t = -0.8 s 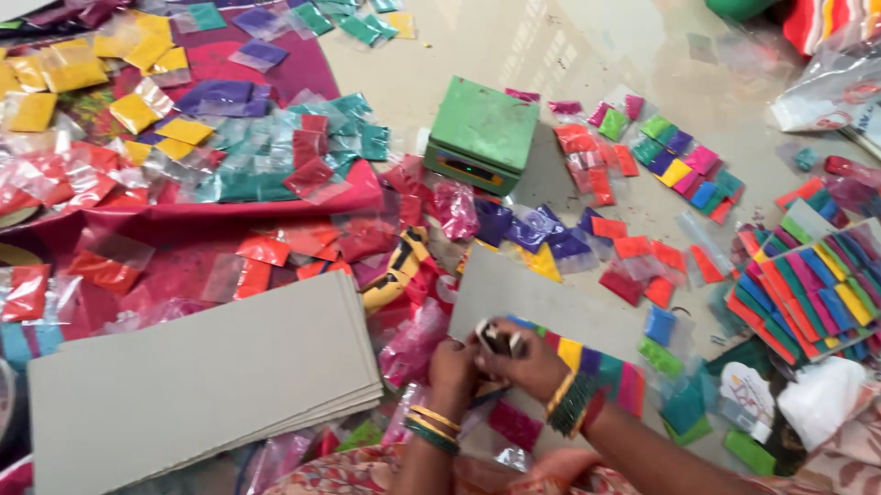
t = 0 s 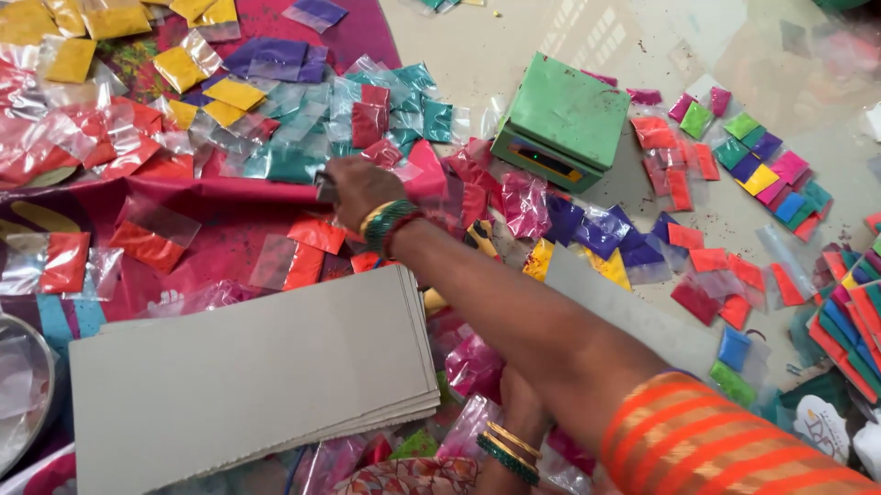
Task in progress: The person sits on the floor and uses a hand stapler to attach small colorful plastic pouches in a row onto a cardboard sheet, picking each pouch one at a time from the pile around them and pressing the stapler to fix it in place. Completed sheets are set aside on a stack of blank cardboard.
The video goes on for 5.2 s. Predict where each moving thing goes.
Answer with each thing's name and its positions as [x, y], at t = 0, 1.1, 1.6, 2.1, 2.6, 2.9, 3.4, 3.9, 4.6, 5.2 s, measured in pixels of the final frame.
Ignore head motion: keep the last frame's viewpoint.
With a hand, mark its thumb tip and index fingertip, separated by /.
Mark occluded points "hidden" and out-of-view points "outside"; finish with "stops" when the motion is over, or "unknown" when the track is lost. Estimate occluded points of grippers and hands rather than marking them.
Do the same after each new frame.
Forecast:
small metal hand stapler: [326, 186] [604, 327] [599, 315] [590, 417] [573, 384] [577, 370] [577, 369] [575, 371] [570, 380] [592, 405]
gray cardboard sheet with a row of colorful pouches: [626, 313] [609, 308] [611, 314] [605, 317] [607, 320] [619, 321] [620, 320] [627, 320] [624, 316] [613, 304]
teal powder pouch: hidden [570, 338] [564, 337] [564, 332] [574, 329] [587, 335] [587, 334] [598, 335] [598, 336] [573, 326]
left hand: [549, 334]/[539, 344] [549, 337]/[542, 337] [545, 340]/[541, 338] [541, 334]/[540, 333] [548, 334]/[547, 329] [560, 343]/[555, 328] [563, 350]/[561, 335] [582, 346]/[558, 332] [577, 339]/[561, 337] [545, 322]/[549, 333]
right hand: [338, 195]/[334, 174] [581, 324]/[592, 309] [574, 319]/[588, 308] [602, 387]/[574, 385] [580, 375]/[556, 371] [582, 358]/[566, 362] [582, 357]/[566, 362] [582, 358]/[563, 357] [578, 356]/[559, 348] [590, 430]/[601, 398]

